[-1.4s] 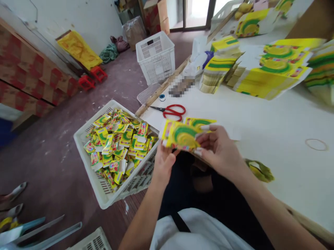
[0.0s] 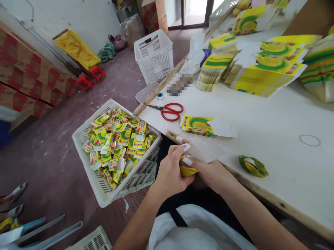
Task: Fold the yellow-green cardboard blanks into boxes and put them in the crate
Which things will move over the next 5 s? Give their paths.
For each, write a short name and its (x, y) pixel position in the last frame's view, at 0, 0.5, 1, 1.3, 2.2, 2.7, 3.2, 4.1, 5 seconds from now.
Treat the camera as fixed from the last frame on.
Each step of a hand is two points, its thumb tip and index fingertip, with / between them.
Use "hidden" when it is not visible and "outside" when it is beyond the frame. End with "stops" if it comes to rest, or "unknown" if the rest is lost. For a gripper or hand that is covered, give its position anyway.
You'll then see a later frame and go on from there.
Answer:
yellow-green cardboard box: (188, 164) (182, 154) (182, 155) (123, 126) hidden hidden hidden hidden hidden
yellow-green cardboard box: (202, 126) (202, 126) (202, 126) (202, 126) (154, 151) (163, 154) (165, 151) (183, 141) (181, 155)
left hand: (190, 169)/(186, 147) (180, 163)/(172, 144) (183, 169)/(179, 149) (143, 137)/(120, 134) (137, 146)/(159, 141) (161, 147)/(164, 144) (151, 148)/(168, 140) (178, 156)/(157, 130) unknown
right hand: (183, 152)/(180, 135) (190, 155)/(173, 143) (188, 164)/(179, 155) (205, 133)/(205, 116) (172, 162)/(175, 151) (173, 164)/(177, 147) (174, 167)/(177, 141) (197, 146)/(184, 145) (177, 164)/(166, 145)

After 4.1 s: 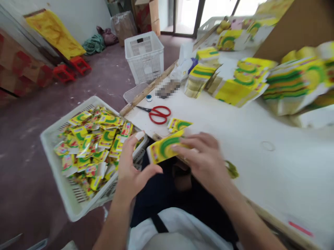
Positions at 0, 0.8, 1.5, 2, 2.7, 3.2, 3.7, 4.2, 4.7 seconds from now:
yellow-green cardboard box: (168, 147) (162, 161) (169, 161) (94, 134) hidden hidden hidden hidden hidden
yellow-green cardboard box: (180, 126) (180, 126) (180, 126) (183, 131) (141, 159) (160, 158) (170, 158) (171, 167) (167, 163)
right hand: (182, 151)/(169, 150) (161, 169)/(152, 149) (182, 165)/(171, 161) (195, 139)/(193, 127) (152, 180)/(156, 157) (175, 161)/(171, 163) (179, 160)/(174, 147) (169, 163)/(163, 143) (178, 167)/(164, 151)

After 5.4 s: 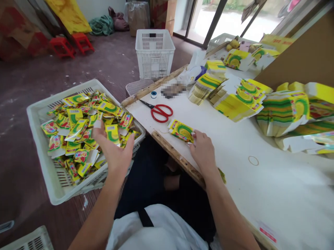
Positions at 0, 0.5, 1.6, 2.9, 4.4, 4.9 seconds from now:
yellow-green cardboard box: (112, 134) (109, 143) stops
yellow-green cardboard box: (183, 131) (167, 137) (167, 155) (168, 160) (95, 134) (95, 134)
left hand: (137, 135)/(107, 122) (157, 152)/(153, 135) (174, 168)/(166, 143) (168, 171)/(167, 145) (168, 152)/(158, 136) (170, 152)/(161, 139)
right hand: (192, 142)/(193, 130) (173, 155)/(184, 134) (179, 159)/(171, 153) (172, 167)/(163, 160) (186, 146)/(185, 134) (192, 147)/(192, 135)

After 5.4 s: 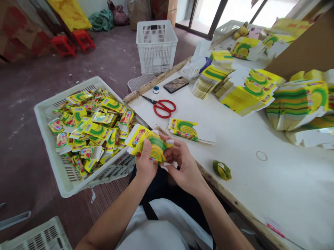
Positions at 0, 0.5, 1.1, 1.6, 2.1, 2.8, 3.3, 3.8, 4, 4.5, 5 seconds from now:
yellow-green cardboard box: (149, 145) (145, 147) (154, 145) (165, 146) (179, 147) (178, 151) (179, 158) (172, 151) (167, 153) (161, 140) hidden
left hand: (147, 139)/(156, 135) (148, 136)/(154, 138) (157, 144)/(152, 135) (173, 150)/(165, 137) (168, 154)/(149, 121) (178, 165)/(172, 139) (174, 166)/(179, 149) (168, 162)/(167, 143) (167, 162)/(167, 145) (160, 148)/(152, 132) (157, 141)/(145, 127)
right hand: (161, 166)/(165, 144) (154, 170)/(155, 150) (162, 159)/(162, 147) (168, 154)/(169, 144) (189, 148)/(177, 145) (185, 147)/(195, 124) (179, 150)/(171, 133) (180, 154)/(170, 137) (178, 157)/(167, 146) (177, 150)/(181, 130) (196, 136)/(194, 124)

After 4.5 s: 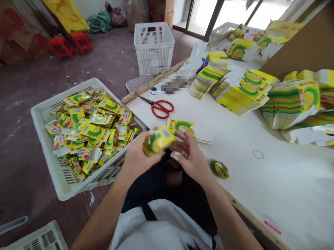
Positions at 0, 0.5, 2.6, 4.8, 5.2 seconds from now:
yellow-green cardboard box: (184, 128) (182, 126) (156, 141) (164, 152) (99, 121)
left hand: (159, 148)/(150, 132) (155, 141)/(144, 127) (142, 127)/(155, 136) (168, 164)/(168, 153) (124, 124)/(116, 120)
right hand: (175, 150)/(179, 130) (194, 135)/(192, 124) (165, 166)/(158, 150) (179, 157)/(171, 150) (197, 134)/(199, 120)

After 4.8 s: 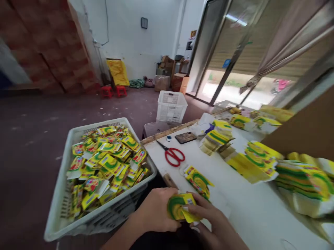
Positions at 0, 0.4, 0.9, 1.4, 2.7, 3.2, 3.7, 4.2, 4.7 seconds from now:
yellow-green cardboard box: (183, 207) (138, 162) hidden hidden hidden hidden hidden hidden hidden
yellow-green cardboard box: (199, 182) (199, 182) (197, 180) (202, 182) (191, 202) (194, 209) (198, 214) (190, 214) (187, 215)
left hand: (179, 225)/(180, 209) (148, 166)/(140, 159) (170, 184)/(164, 177) (193, 210)/(190, 202) (188, 189)/(187, 188) (197, 232)/(191, 194) (194, 236)/(199, 202) (189, 230)/(191, 198) (187, 235)/(187, 209)
right hand: (191, 218)/(183, 206) (210, 194)/(211, 179) (205, 194)/(202, 185) (207, 194)/(216, 188) (206, 209)/(198, 202) (204, 209)/(206, 184) unknown

